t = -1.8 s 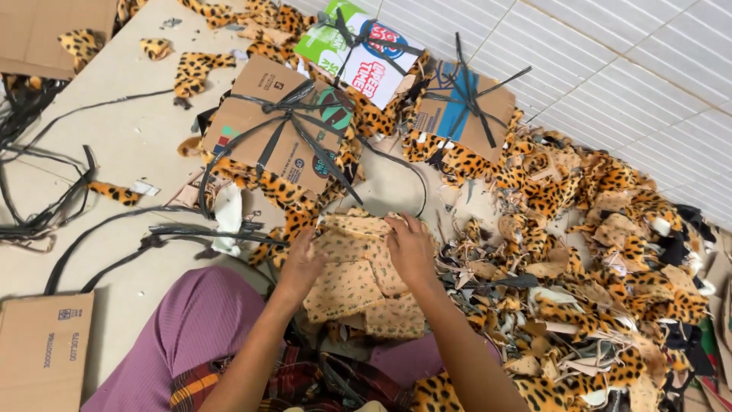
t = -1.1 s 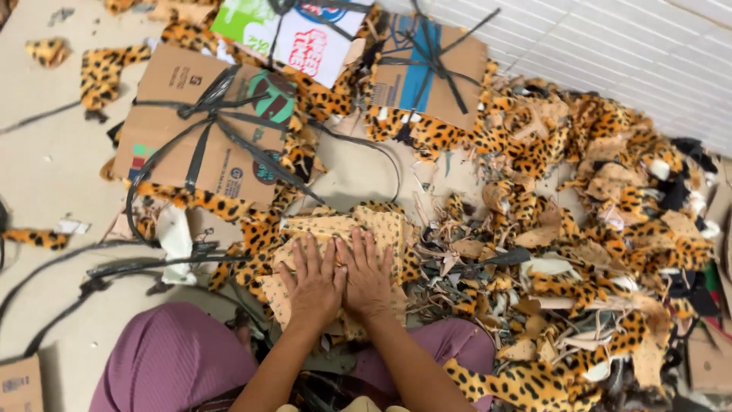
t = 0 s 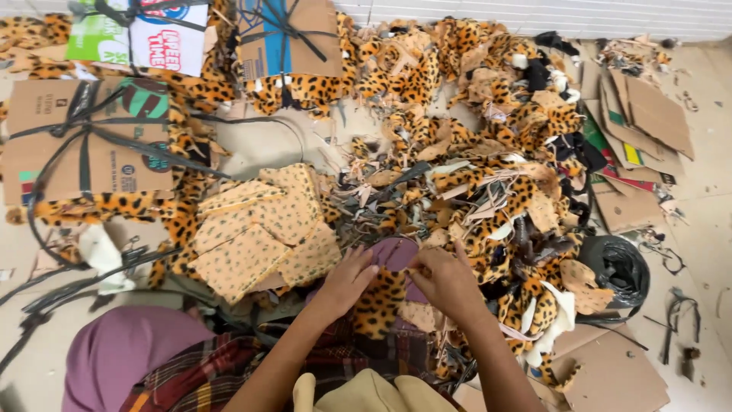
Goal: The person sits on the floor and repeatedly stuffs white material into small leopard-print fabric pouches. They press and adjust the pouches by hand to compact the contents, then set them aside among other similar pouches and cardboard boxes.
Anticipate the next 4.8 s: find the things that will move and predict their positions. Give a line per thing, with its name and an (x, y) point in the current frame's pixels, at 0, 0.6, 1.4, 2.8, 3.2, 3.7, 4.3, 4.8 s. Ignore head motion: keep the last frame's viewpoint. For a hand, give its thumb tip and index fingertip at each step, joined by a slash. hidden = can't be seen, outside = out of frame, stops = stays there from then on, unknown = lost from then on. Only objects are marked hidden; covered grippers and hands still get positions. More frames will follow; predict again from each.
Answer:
leopard fabric scrap with a tail: (379, 302) (395, 271) (361, 228) (273, 271) (278, 250) (270, 234) (236, 235) (267, 223)
left hand: (377, 264)/(372, 248) (364, 272)/(369, 268) (333, 250)/(339, 241) (280, 253)/(281, 243) (279, 257)/(280, 235) (287, 255)/(279, 233) (208, 272)/(203, 253) (270, 263)/(251, 237)
right hand: (412, 277)/(414, 269) (405, 305)/(402, 304) (397, 208)/(405, 201) (289, 250)/(286, 237) (300, 212)/(293, 205) (283, 201)/(268, 193) (271, 205)/(272, 188) (263, 230)/(251, 204)

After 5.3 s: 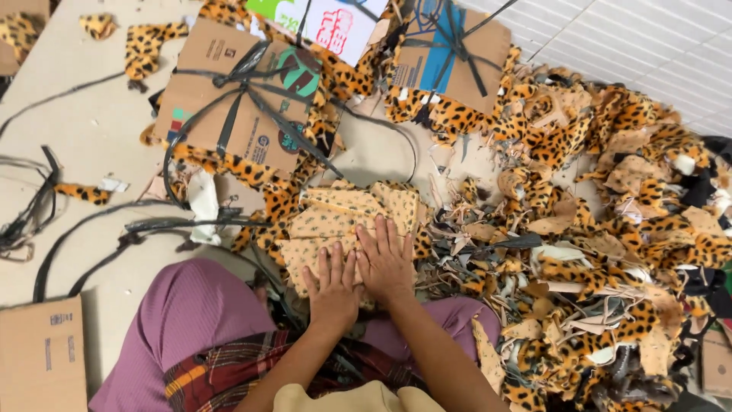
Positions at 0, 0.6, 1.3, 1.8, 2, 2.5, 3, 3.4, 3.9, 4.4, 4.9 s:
narrow leopard fabric strip: (488, 355) (488, 355) (425, 329) (376, 310) (369, 275) (344, 220) (346, 233) stops
short leopard fabric scrap: hidden hidden hidden hidden hidden hidden hidden hidden (505, 399) (483, 374) (403, 274)
left hand: (361, 285)/(350, 252) (420, 311)/(416, 274) (420, 333)/(424, 315) (343, 267)/(354, 263) (333, 260)/(340, 251) (291, 247)/(301, 228) (345, 273)/(341, 242) (340, 277)/(337, 243) (429, 335)/(442, 299) (456, 358)/(461, 328) (387, 297)/(388, 276)
right hand: (357, 253)/(359, 225) (435, 296)/(446, 275) (420, 337)/(431, 322) (402, 343)/(401, 332) (408, 287)/(408, 284) (395, 223)/(390, 223) (356, 239)/(358, 214) (356, 241)/(362, 212) (500, 392)/(506, 385) (534, 383)/(526, 379) (418, 253)/(420, 256)

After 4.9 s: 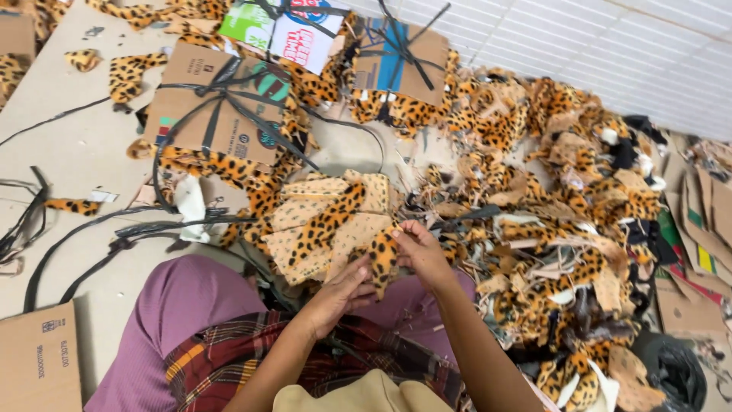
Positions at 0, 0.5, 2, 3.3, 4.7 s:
short leopard fabric scrap: (383, 257) (379, 214) stops
long tapered leopard fabric scrap: hidden hidden hidden (496, 328) (296, 190)
left hand: (366, 266)/(367, 255) (347, 247)/(348, 236) (368, 246)/(356, 219) (443, 283)/(433, 264) (294, 248)/(295, 227)
right hand: (392, 231)/(395, 234) (394, 184)/(401, 169) (356, 233)/(358, 214) (518, 333)/(519, 339) (315, 177)/(328, 176)

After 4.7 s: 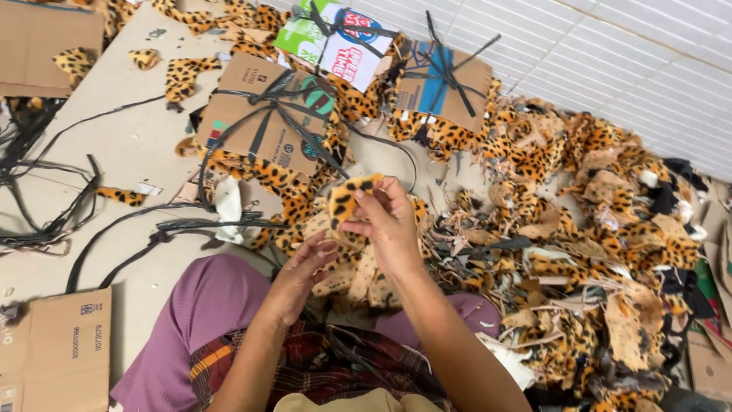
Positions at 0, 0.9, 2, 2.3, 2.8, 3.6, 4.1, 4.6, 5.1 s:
long tapered leopard fabric scrap: (349, 203) (365, 206) (376, 207) stops
white fabric scrap: (507, 360) (507, 360) (467, 358) (525, 370) (447, 303) (329, 248) (317, 227) (322, 230) (322, 230)
left hand: (325, 254)/(325, 232) (359, 234)/(352, 212) (448, 315)/(446, 286) (439, 309)/(435, 285) (419, 299)/(424, 306) (312, 277)/(300, 263) (333, 282)/(320, 254) (336, 295)/(322, 259) (444, 338)/(460, 303)
right hand: (357, 188)/(369, 188) (363, 233)/(365, 210) (476, 358)/(479, 349) (465, 354)/(465, 347) (475, 277)/(469, 275) (334, 212)/(330, 209) (330, 248)/(328, 224) (331, 249)/(330, 226) (482, 342)/(485, 326)

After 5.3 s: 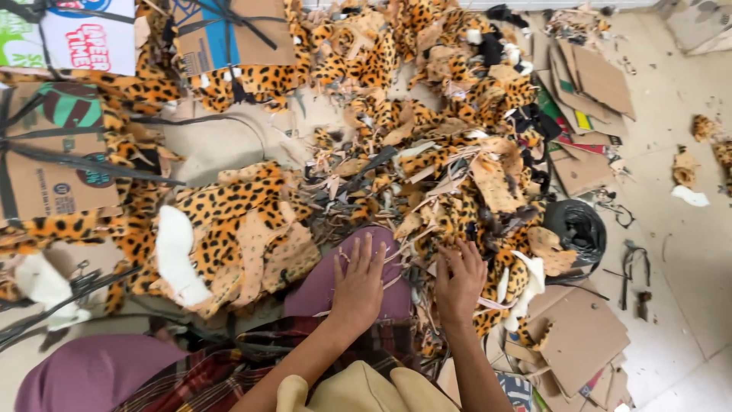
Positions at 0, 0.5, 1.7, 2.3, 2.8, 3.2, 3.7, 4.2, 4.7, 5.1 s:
oblong leopard fabric scrap: (450, 224) (437, 232) (356, 275) (290, 261) (260, 213) (269, 203) stops
wide leopard fabric scrap: hidden hidden hidden hidden hidden hidden hidden (442, 215) (439, 236) (349, 262)
left hand: (378, 279)/(382, 243) (386, 270)/(384, 248) (334, 287)/(338, 273) (276, 290)/(279, 269) (243, 263)/(241, 248) (269, 248)/(248, 229) (278, 238)/(254, 215) (398, 271)/(388, 239) (381, 248)/(369, 219) (327, 291)/(336, 264)
right hand: (440, 257)/(438, 246) (421, 269)/(426, 266) (357, 248)/(346, 236) (276, 256)/(267, 251) (249, 177)/(240, 158) (252, 239)/(241, 205) (241, 236)/(236, 197) (422, 234)/(436, 208) (458, 212)/(456, 218) (351, 239)/(344, 242)

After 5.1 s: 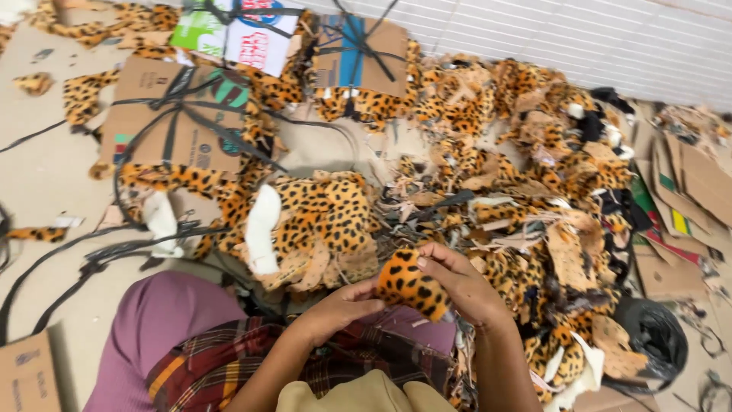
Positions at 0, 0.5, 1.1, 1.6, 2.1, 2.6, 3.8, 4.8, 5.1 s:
wide leopard fabric scrap: (411, 283) (359, 296) (314, 262) (312, 254) (312, 254) (312, 254) (312, 254) (312, 254) hidden
small leopard fabric scrap: hidden hidden hidden hidden hidden hidden (521, 295) (367, 281) (291, 230)
left hand: (383, 302)/(393, 282) (328, 303)/(332, 286) (291, 277)/(281, 253) (312, 283)/(298, 247) (317, 283)/(303, 251) (316, 281)/(308, 243) (487, 306)/(497, 272) (359, 282)/(361, 256) (275, 249)/(268, 229)
right hand: (420, 262)/(412, 263) (382, 290)/(378, 277) (341, 257)/(347, 238) (306, 255)/(299, 227) (307, 257)/(300, 232) (364, 265)/(365, 264) (550, 292)/(555, 293) (386, 273)/(377, 263) (310, 209)/(308, 201)

